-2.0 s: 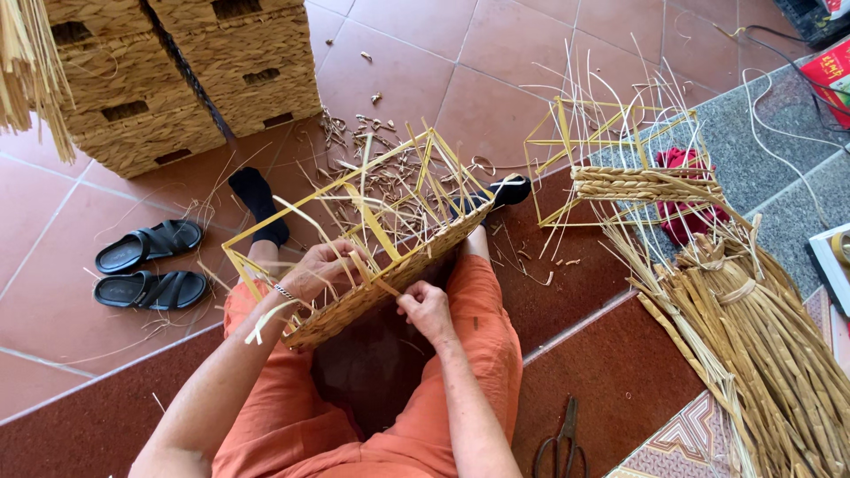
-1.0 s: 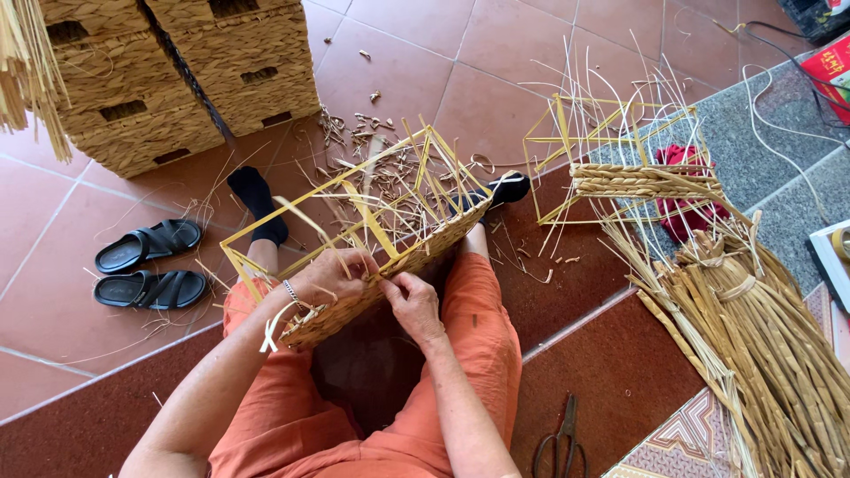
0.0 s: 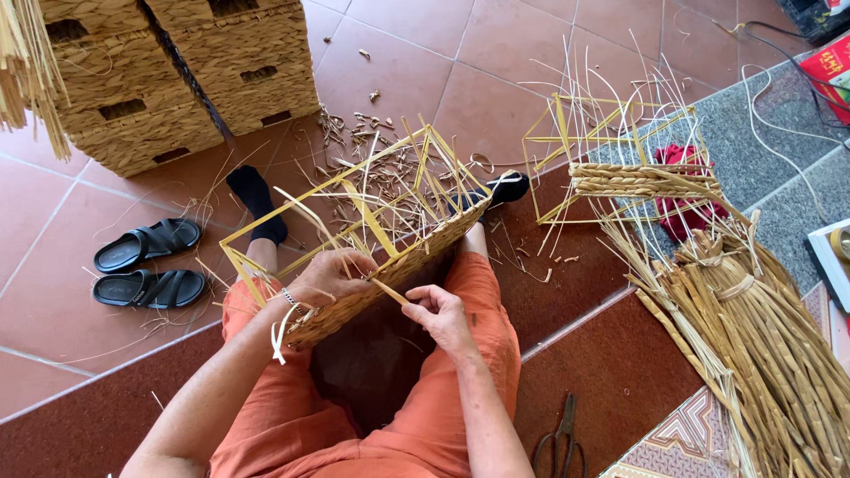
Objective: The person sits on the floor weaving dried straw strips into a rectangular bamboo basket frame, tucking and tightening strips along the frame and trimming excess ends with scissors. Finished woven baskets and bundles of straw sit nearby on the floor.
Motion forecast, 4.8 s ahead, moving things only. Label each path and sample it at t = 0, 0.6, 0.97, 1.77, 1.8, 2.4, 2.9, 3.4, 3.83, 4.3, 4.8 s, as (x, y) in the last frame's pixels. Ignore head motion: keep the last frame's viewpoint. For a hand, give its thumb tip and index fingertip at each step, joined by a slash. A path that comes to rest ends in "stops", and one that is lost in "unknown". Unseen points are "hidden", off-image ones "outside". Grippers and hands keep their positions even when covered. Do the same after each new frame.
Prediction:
tan dried straw strip: (390, 292) (405, 284) (380, 276) (361, 261) (361, 261) (367, 259) (368, 259) (386, 285) stops
left hand: (372, 286)/(375, 271) (352, 273)/(367, 246) (363, 260)/(352, 228) (368, 256)/(371, 253) (368, 259)/(371, 254) (371, 268)/(372, 257) (374, 266)/(377, 267) (360, 279)/(377, 264) (364, 298)/(366, 271) (233, 279)/(221, 273) (418, 367)/(435, 346)
right hand: (405, 307)/(407, 299) (420, 289)/(412, 284) (392, 274)/(396, 293) (377, 277)/(383, 278) (376, 276)/(383, 278) (372, 275)/(381, 276) (378, 279)/(381, 285) (399, 289)/(405, 283) (411, 288)/(422, 281) (485, 267)/(469, 262) (470, 276)/(455, 270)

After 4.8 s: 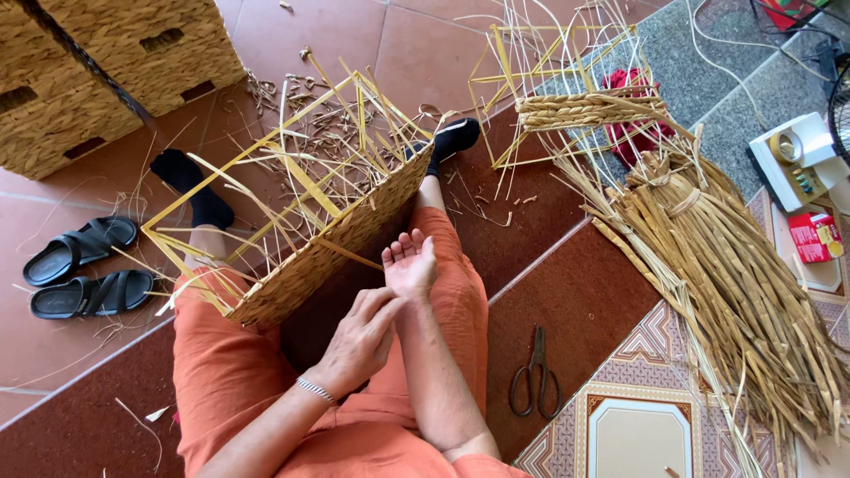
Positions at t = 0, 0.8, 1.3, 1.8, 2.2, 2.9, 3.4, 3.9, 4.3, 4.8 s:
left hand: (388, 327)/(401, 303) (408, 330)/(408, 307) (410, 318)/(404, 294) (415, 322)/(404, 297) (417, 335)/(406, 310) (426, 338)/(426, 320) (396, 305)/(385, 270) (383, 299)/(370, 278) (388, 303)/(368, 277) (369, 284)/(369, 280)
right hand: (432, 230)/(416, 226) (405, 240)/(391, 236) (407, 243)/(392, 241) (406, 243)/(392, 241) (404, 242)/(389, 240) (424, 202)/(412, 202) (405, 203)/(395, 207) (419, 201)/(404, 202) (415, 202)/(396, 205) (398, 201)/(382, 210)

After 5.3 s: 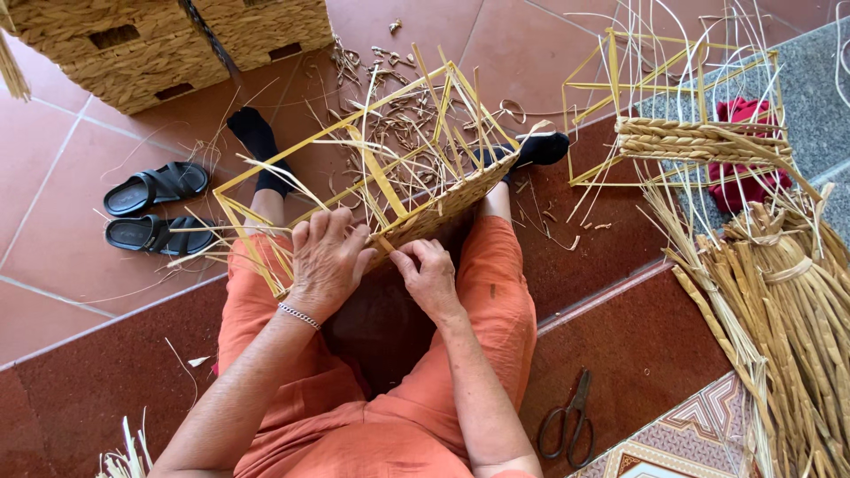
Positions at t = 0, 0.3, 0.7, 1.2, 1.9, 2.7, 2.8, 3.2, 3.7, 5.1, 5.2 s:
tan dried straw strip: (389, 247) (393, 245) (426, 256) (390, 234) (369, 215) (373, 214) (373, 217) (377, 222) (425, 240) (412, 241) (413, 243)
left hand: (369, 254)/(366, 230) (362, 249)/(371, 232) (371, 242)/(373, 224) (363, 229)/(358, 207) (378, 206)/(377, 203) (392, 221)/(390, 218) (389, 227)/(395, 221) (395, 228)/(397, 228) (377, 246)/(397, 231) (386, 219)/(388, 219) (388, 239)/(392, 220)
right hand: (394, 255)/(401, 253) (403, 251)/(413, 254) (435, 253)/(427, 246) (407, 239)/(415, 255) (399, 228)/(409, 230) (399, 232)/(405, 226) (401, 237)/(405, 230) (396, 238)/(401, 241) (457, 245)/(460, 249) (427, 250)/(434, 253) (429, 248)/(433, 248)

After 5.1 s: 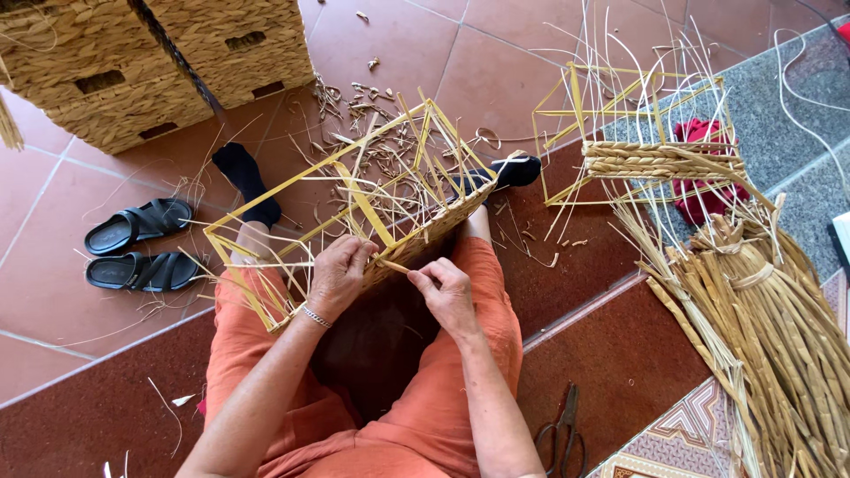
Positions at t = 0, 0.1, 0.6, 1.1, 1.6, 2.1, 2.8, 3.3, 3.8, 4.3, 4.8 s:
tan dried straw strip: (397, 267) (398, 268) (394, 274) (381, 249) (368, 243) (368, 239) (371, 246) (386, 258) (409, 268) (394, 256) (427, 240)
left hand: (371, 246)/(373, 246) (374, 265)/(376, 247) (377, 258)/(374, 252) (343, 236)/(354, 224) (366, 235)/(372, 225) (380, 244)/(376, 238) (378, 242)/(374, 242) (373, 264)/(365, 227) (376, 259)/(373, 250) (379, 260)/(372, 252) (364, 253)/(375, 236)
right hand: (413, 275)/(420, 276) (414, 272)/(418, 272) (399, 290)/(397, 279) (392, 264)/(398, 275) (397, 242)/(395, 246) (385, 253)/(392, 256) (382, 259)/(385, 251) (403, 265)/(407, 265) (435, 277)/(441, 264) (402, 258)/(414, 261) (427, 245)/(418, 232)

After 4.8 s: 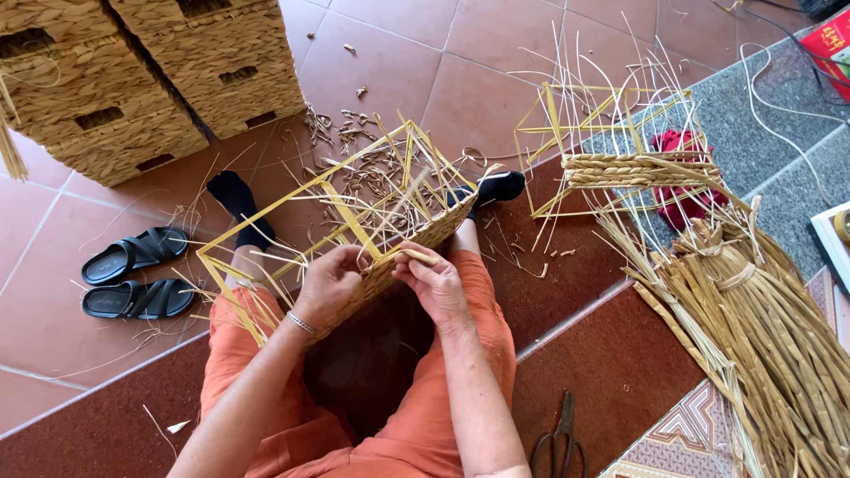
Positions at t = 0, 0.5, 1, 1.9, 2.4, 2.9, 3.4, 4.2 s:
tan dried straw strip: (417, 255) (383, 257) (363, 255) (361, 256) (363, 260) (378, 271) (397, 276) (397, 259)
left hand: (357, 270)/(367, 254) (371, 258)/(373, 240) (366, 251)/(371, 245) (375, 258)/(373, 258) (377, 259)/(371, 258) (366, 280)/(356, 256) (369, 279)/(368, 265) (383, 256)/(377, 247)
right hand: (417, 260)/(409, 248) (377, 250)/(380, 264) (380, 267)/(385, 265) (375, 273)/(381, 264) (377, 270)/(381, 269) (394, 273)/(399, 274) (419, 286)/(423, 287) (408, 258)/(417, 276)

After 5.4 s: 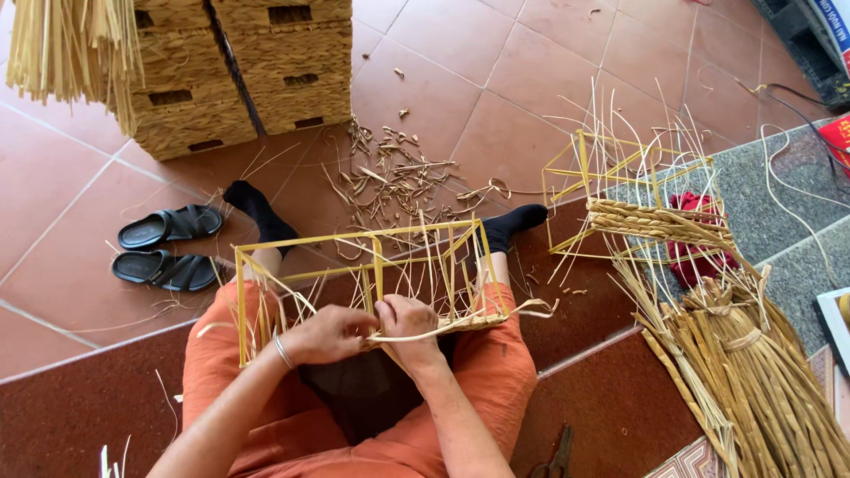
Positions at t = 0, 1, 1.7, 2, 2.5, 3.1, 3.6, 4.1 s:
tan dried straw strip: (385, 343) (407, 370) (407, 370) (407, 370) (392, 357) (395, 349) (391, 334) (377, 333)
left hand: (359, 343)/(374, 329) (382, 239)/(378, 228) (387, 270)/(383, 273) (386, 267)/(385, 266) (384, 330)/(382, 290) (381, 323)/(364, 304) (386, 329)/(393, 322) (381, 324)/(389, 319)
right hand: (381, 301)/(385, 302) (382, 299)/(384, 284) (383, 298)/(375, 292) (389, 305)/(397, 277) (398, 371)/(401, 356) (406, 347)/(397, 348) (400, 328)/(404, 326) (389, 341)/(400, 351)

